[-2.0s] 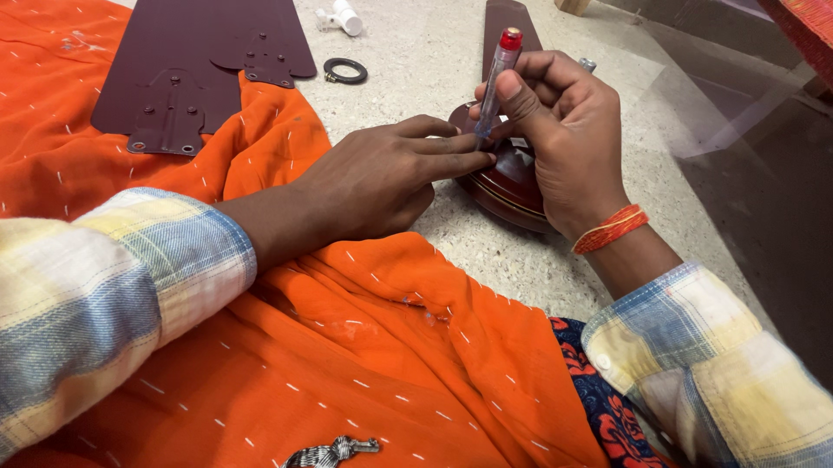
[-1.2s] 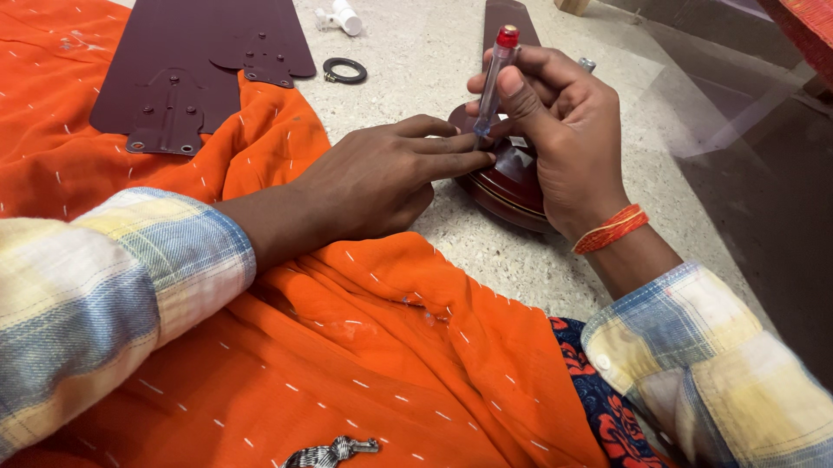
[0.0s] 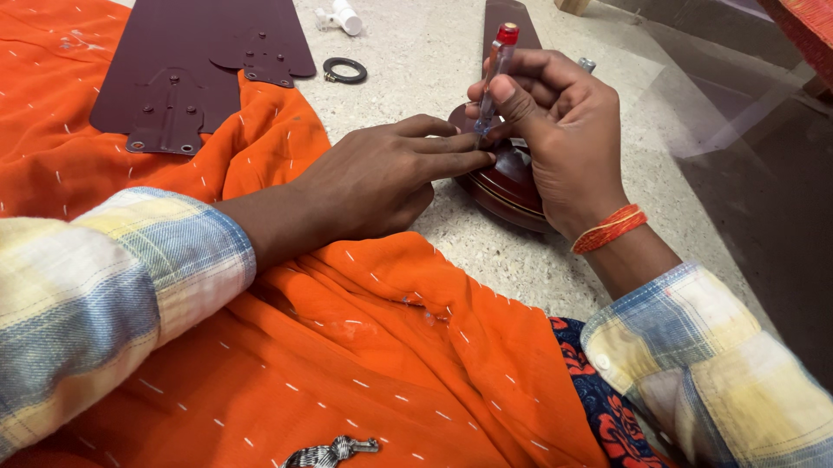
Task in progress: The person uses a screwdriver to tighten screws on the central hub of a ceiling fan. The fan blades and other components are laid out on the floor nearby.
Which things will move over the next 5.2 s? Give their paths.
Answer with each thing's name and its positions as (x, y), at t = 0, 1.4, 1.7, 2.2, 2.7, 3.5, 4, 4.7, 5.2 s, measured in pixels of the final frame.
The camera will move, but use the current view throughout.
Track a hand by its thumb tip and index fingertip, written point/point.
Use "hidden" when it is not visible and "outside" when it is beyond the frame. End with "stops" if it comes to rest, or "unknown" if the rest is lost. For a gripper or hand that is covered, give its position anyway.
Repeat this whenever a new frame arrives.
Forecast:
right hand: (497, 83)/(494, 65) (502, 81)/(492, 58) (494, 86)/(496, 68) (488, 91)/(504, 75) (498, 83)/(512, 68) (500, 83)/(500, 53) (495, 84)/(492, 63) (500, 81)/(494, 59) (486, 96)/(489, 64)

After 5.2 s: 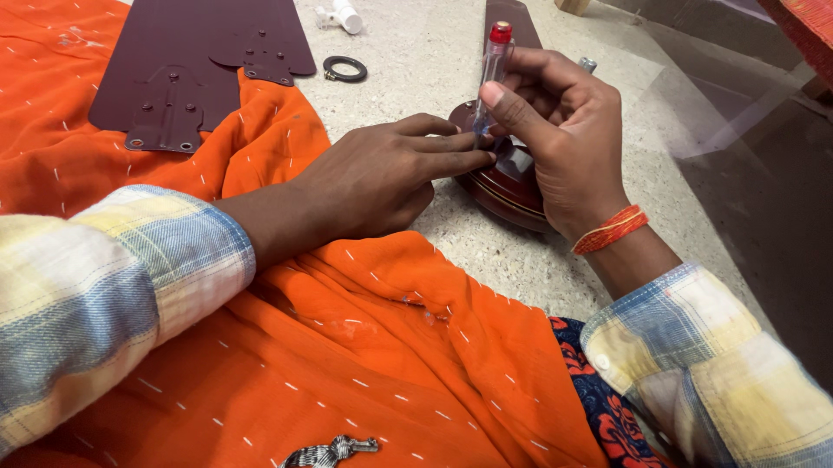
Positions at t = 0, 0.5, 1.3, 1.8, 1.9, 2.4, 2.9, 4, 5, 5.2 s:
right hand: (488, 94)/(491, 63) (486, 94)/(498, 49) (488, 91)/(499, 62) (514, 71)/(493, 55) (509, 72)/(495, 59) (510, 73)/(500, 48) (503, 81)/(498, 55) (485, 94)/(495, 52) (496, 83)/(498, 55) (490, 89)/(502, 62)

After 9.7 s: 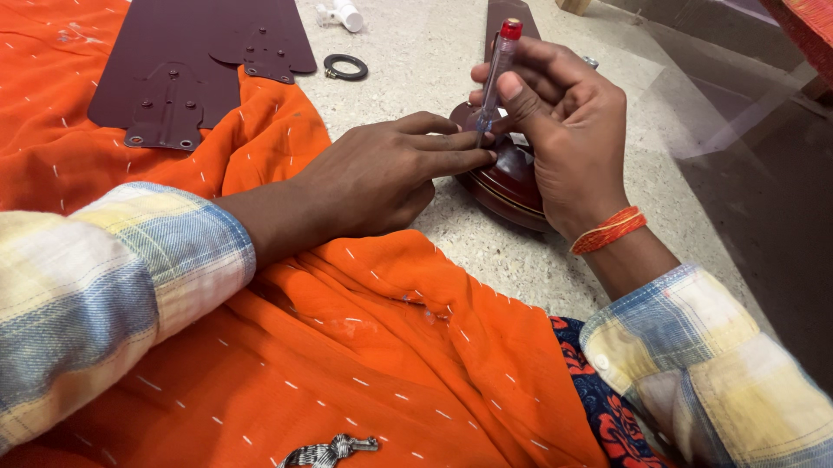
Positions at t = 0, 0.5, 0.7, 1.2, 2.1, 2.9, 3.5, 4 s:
right hand: (502, 80)/(501, 46) (498, 85)/(504, 47) (492, 88)/(502, 53) (495, 84)/(498, 48) (494, 85)/(501, 55) (495, 83)/(501, 64) (487, 88)/(494, 63) (503, 79)/(499, 50)

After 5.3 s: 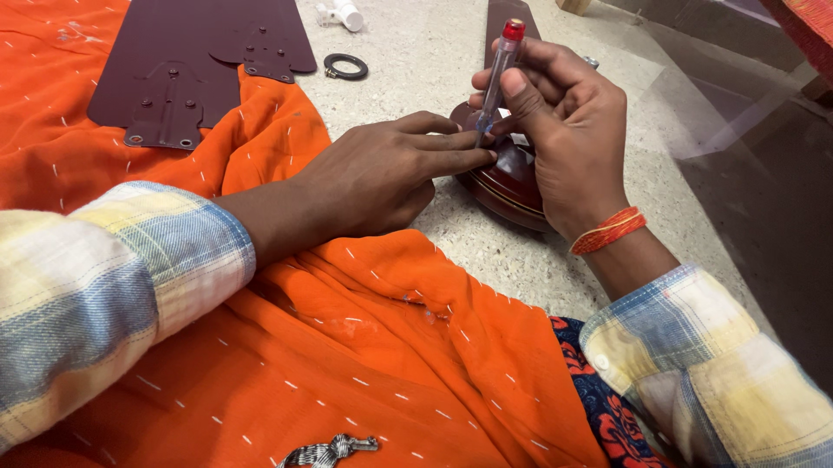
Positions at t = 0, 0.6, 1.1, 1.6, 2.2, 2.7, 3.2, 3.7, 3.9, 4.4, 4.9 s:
right hand: (506, 74)/(500, 48) (504, 75)/(501, 49) (501, 80)/(501, 53) (499, 83)/(500, 55) (499, 84)/(500, 51) (498, 84)/(501, 45) (487, 90)/(500, 47) (490, 91)/(503, 52) (487, 93)/(504, 57) (512, 74)/(498, 55) (492, 84)/(499, 61)

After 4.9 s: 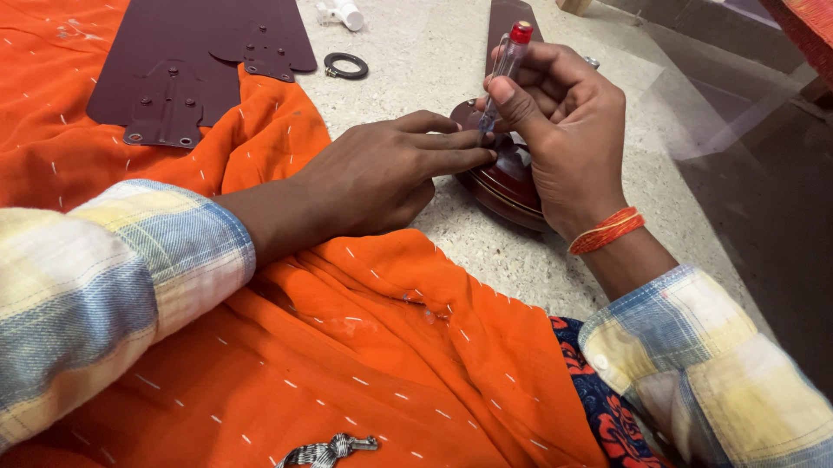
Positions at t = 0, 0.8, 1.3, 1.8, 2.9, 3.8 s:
right hand: (492, 84)/(500, 61) (499, 81)/(493, 64) (499, 80)/(494, 60) (492, 84)/(492, 64) (503, 80)/(493, 65) (498, 80)/(483, 71)

